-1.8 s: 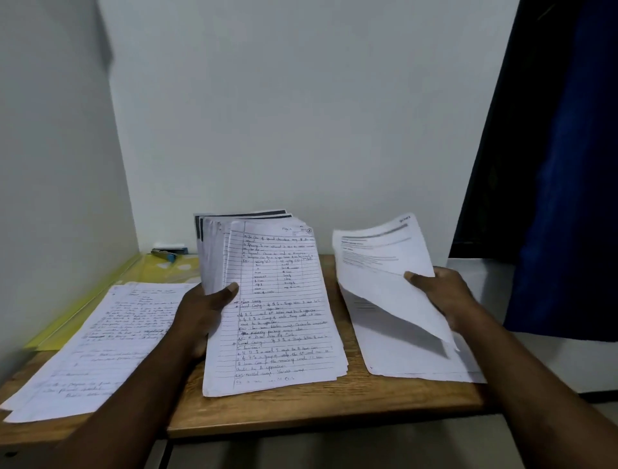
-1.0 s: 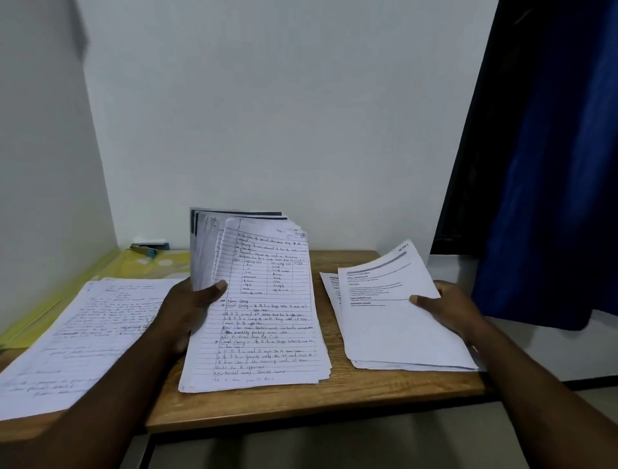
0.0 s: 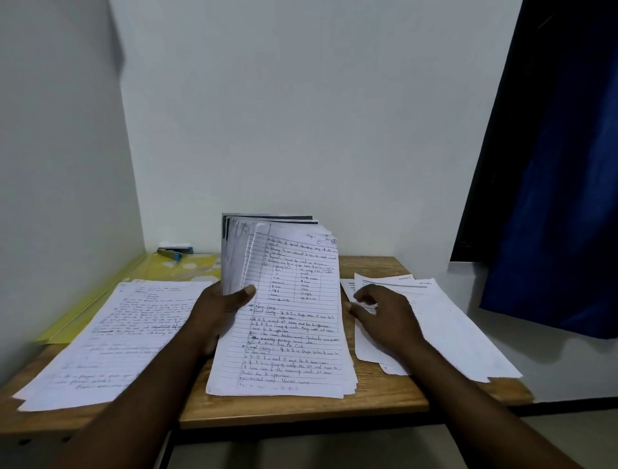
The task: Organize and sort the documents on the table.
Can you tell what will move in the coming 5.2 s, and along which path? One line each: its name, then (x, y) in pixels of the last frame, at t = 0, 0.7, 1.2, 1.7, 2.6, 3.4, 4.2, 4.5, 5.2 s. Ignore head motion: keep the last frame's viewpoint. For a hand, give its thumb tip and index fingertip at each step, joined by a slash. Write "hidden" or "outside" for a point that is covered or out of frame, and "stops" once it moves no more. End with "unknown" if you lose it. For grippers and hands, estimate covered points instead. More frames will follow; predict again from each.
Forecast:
stack of mixed documents: (282, 308) (275, 313) (277, 312) (282, 319) (285, 329) (295, 347) (297, 320) stops
handwritten lined sheets with small table: (290, 311) (301, 299) (299, 301) (297, 308) (294, 306) (260, 272) (130, 333) (134, 333) (120, 336)
white printed sheets with thin headers: hidden hidden hidden hidden hidden (328, 280) (297, 320) stops
left hand: (254, 287)/(252, 281) (253, 294)/(252, 287) (255, 293)/(251, 286) (253, 281)/(210, 246) (258, 304)/(264, 286) (229, 276)/(234, 264) (106, 324)/(96, 288) (107, 321)/(101, 286) (255, 285)/(254, 300)
right hand: (346, 304)/(355, 301) (330, 293)/(333, 281) (325, 295)/(333, 283) (320, 299)/(326, 286) (312, 303)/(326, 277) (313, 300)/(315, 286) (317, 295)/(321, 277) (318, 292)/(323, 276) (318, 298)/(319, 280)

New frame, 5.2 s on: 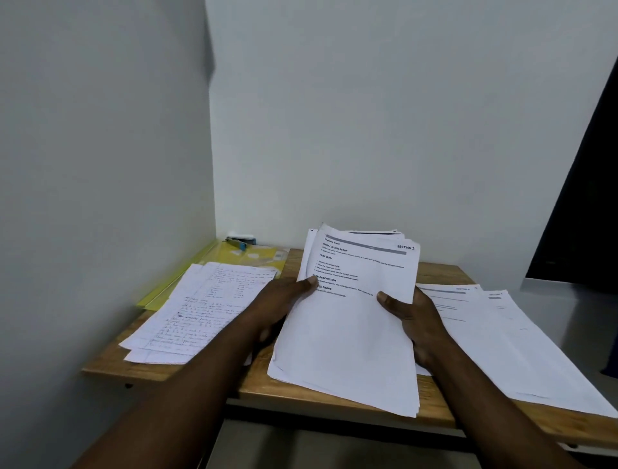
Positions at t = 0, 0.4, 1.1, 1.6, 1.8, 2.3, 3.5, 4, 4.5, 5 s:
stack of mixed documents: (352, 317) (338, 313) (327, 311) (334, 316) (337, 314) (334, 319) (331, 298) (344, 310) (358, 313) (361, 312)
white printed sheets with thin headers: (354, 317) (337, 316) (348, 291) (368, 292) (371, 294) (390, 292) (488, 300) (481, 330) (479, 331) (503, 342)
handwritten lined sheets with two columns: hidden hidden hidden hidden hidden hidden (345, 307) (358, 320) (369, 322) (373, 322)
printed sheet numbered 3791: hidden hidden hidden hidden hidden (301, 308) (284, 298) (297, 310) (309, 312) (313, 312)
left hand: (318, 278)/(316, 293) (304, 295)/(308, 282) (300, 283)/(302, 278) (306, 297)/(312, 286) (319, 292)/(315, 280) (300, 279)/(306, 278) (300, 274)/(296, 263) (317, 286)/(316, 272) (331, 287)/(332, 273) (335, 284)/(335, 273)
right hand: (379, 298)/(380, 281) (361, 295)/(369, 274) (374, 286)/(382, 277) (389, 294)/(395, 281) (390, 295)/(396, 282) (409, 293)/(418, 287) (498, 299)/(511, 296) (490, 328)/(512, 312) (491, 321)/(509, 296) (384, 298)/(398, 291)

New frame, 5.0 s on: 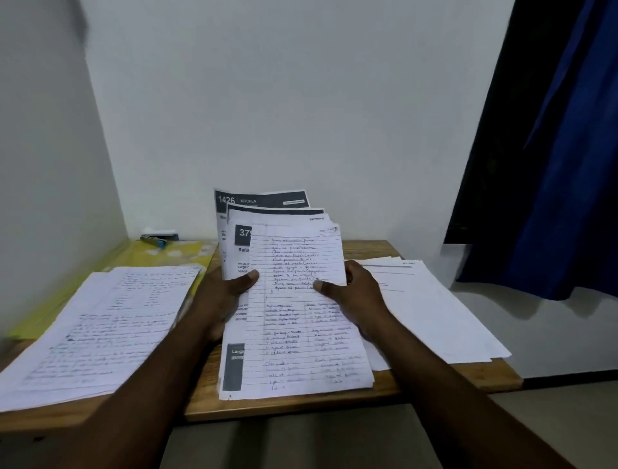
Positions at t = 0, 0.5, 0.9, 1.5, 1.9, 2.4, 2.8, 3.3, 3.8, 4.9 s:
stack of mixed documents: (288, 302) (271, 294) (254, 287) (96, 244) (56, 334) (194, 310) (261, 297) (270, 301) (271, 308) (278, 311)
handwritten lined sheets with two columns: (301, 309) (309, 291) (317, 287) (246, 297) (191, 295) (291, 286) (374, 259) (348, 250) (321, 241) (256, 273)
printed sheet numbered 3791: (237, 309) (246, 296) (252, 287) (117, 249) (67, 341) (198, 318) (264, 302) (273, 305) (273, 309) (285, 374)
left hand: (257, 276)/(259, 264) (254, 275)/(253, 263) (241, 270)/(235, 260) (44, 241)/(31, 223) outside (151, 290)/(151, 278) (224, 280)/(223, 267) (237, 277)/(233, 274) (242, 283)/(221, 254) (239, 271)/(238, 264)
right hand: (310, 284)/(325, 274) (337, 270)/(343, 266) (345, 267)/(355, 256) (270, 271)/(277, 263) (215, 273)/(223, 264) (304, 259)/(309, 247) (390, 244)/(398, 246) unknown

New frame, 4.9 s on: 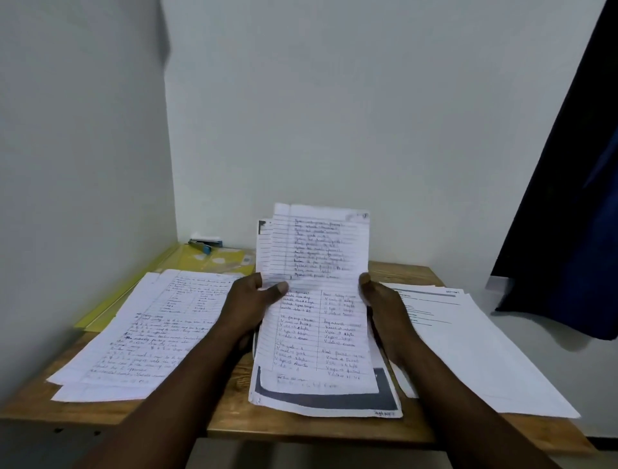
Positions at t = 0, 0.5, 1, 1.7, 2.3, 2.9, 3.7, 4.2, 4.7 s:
stack of mixed documents: (323, 334) (350, 336) (310, 333) (313, 324) (317, 319) (278, 316) (279, 316) (283, 326) (280, 328)
handwritten lined sheets with two columns: (317, 298) (299, 288) (156, 336) (122, 351) stops
printed sheet numbered 3791: (328, 401) (370, 346) (310, 333) (313, 324) (320, 322) (326, 300) (342, 292) (348, 285) (342, 292)
printed sheet numbered 2946: hidden hidden hidden hidden hidden (271, 271) (287, 271) (290, 262) (282, 265)
left hand: (288, 288)/(287, 281) (270, 268)/(275, 264) (133, 310)/(120, 296) (259, 272)/(270, 302) (284, 295)/(287, 281) (263, 288)/(265, 283) (255, 288)/(264, 286) (259, 286)/(220, 247) (270, 297)/(265, 306)
right hand: (359, 272)/(345, 285) (352, 294)/(353, 282) (333, 310)/(333, 297) (341, 301)/(343, 289) (352, 287)/(367, 282) (347, 299)/(351, 285) (360, 296)/(369, 290) (360, 297)/(368, 285) (357, 298)/(364, 285)

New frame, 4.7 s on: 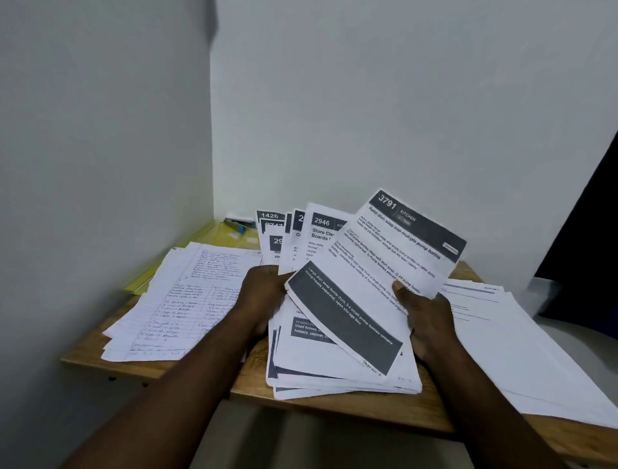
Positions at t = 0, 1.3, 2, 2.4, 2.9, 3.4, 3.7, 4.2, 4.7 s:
stack of mixed documents: (314, 308) (314, 311) (316, 312) (317, 307) (311, 301) (309, 297) (278, 257) (267, 255) (289, 274)
printed sheet numbered 3791: (377, 278) (379, 281) (388, 278) (376, 283) (378, 274) (387, 273) (396, 274) (373, 339) (414, 354)
printed sheet numbered 2946: (319, 247) (321, 253) (327, 249) (326, 249) (319, 248) (318, 268) (297, 248) (284, 248) (332, 278)
printed sheet numbered 2384: hidden (300, 238) (300, 238) (299, 233) (286, 234) (278, 232) (230, 207) (201, 207) (247, 207)
printed sheet numbered 3414: hidden (282, 240) (280, 238) hidden hidden hidden hidden hidden (227, 201)
left hand: (304, 277)/(300, 285) (303, 276)/(301, 268) (299, 262)/(300, 265) (304, 271)/(307, 269) (298, 265)/(300, 266) (294, 266)/(292, 264) (251, 236)/(248, 235) (231, 232)/(231, 230) (266, 241)/(267, 240)
right hand: (393, 285)/(401, 273) (392, 287)/(400, 276) (396, 288)/(403, 277) (386, 293)/(393, 275) (388, 291)/(396, 273) (398, 287)/(406, 277) (407, 280)/(415, 275) (386, 295)/(415, 271) (381, 270)/(392, 262)

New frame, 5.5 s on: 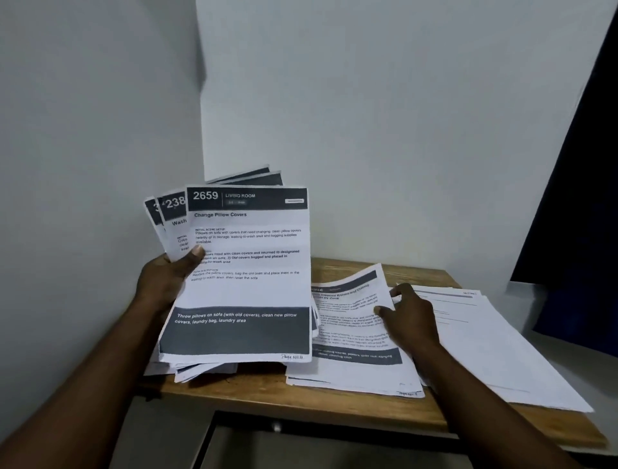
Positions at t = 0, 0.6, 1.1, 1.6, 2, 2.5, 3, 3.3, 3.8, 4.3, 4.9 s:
stack of mixed documents: (237, 276) (294, 276) (238, 252) (231, 253) (229, 254) (234, 261) (274, 288) (244, 276) (221, 252) (269, 269) (225, 261)
printed sheet numbered 2946: (355, 324) (365, 369) (365, 369) (365, 369) (365, 369) hidden hidden hidden hidden hidden hidden
printed sheet numbered 2659: (243, 274) (311, 279) (387, 315) (355, 328) (330, 332) (338, 339) (330, 377) (330, 377) (330, 377) hidden hidden
printed sheet numbered 2384: (176, 224) (252, 217) (245, 249) (235, 250) (233, 251) (236, 259) (281, 291) (338, 273) (334, 333) (357, 341) (357, 341)
printed sheet numbered 3414: (156, 215) (232, 214) (158, 202) (149, 205) (146, 204) (155, 206) (219, 230) (246, 271) (223, 244) (270, 262) (351, 313)
left hand: (199, 246)/(200, 245) (264, 239)/(265, 241) (202, 229)/(203, 229) (193, 229)/(195, 229) (190, 230)/(194, 231) (198, 236)/(201, 235) (246, 254)/(247, 252) (220, 242)/(224, 247) (189, 221)/(191, 227) (237, 237)/(240, 243) (210, 243)/(211, 229)
right hand: (376, 308)/(390, 296) (352, 267)/(358, 253) (397, 302)/(408, 298) (378, 315)/(397, 299) (353, 326)/(375, 302) (361, 330)/(370, 308) (319, 280)/(322, 273) (374, 266)/(378, 268) (361, 313)/(376, 304) (365, 265)/(383, 266) (376, 297)/(383, 294)

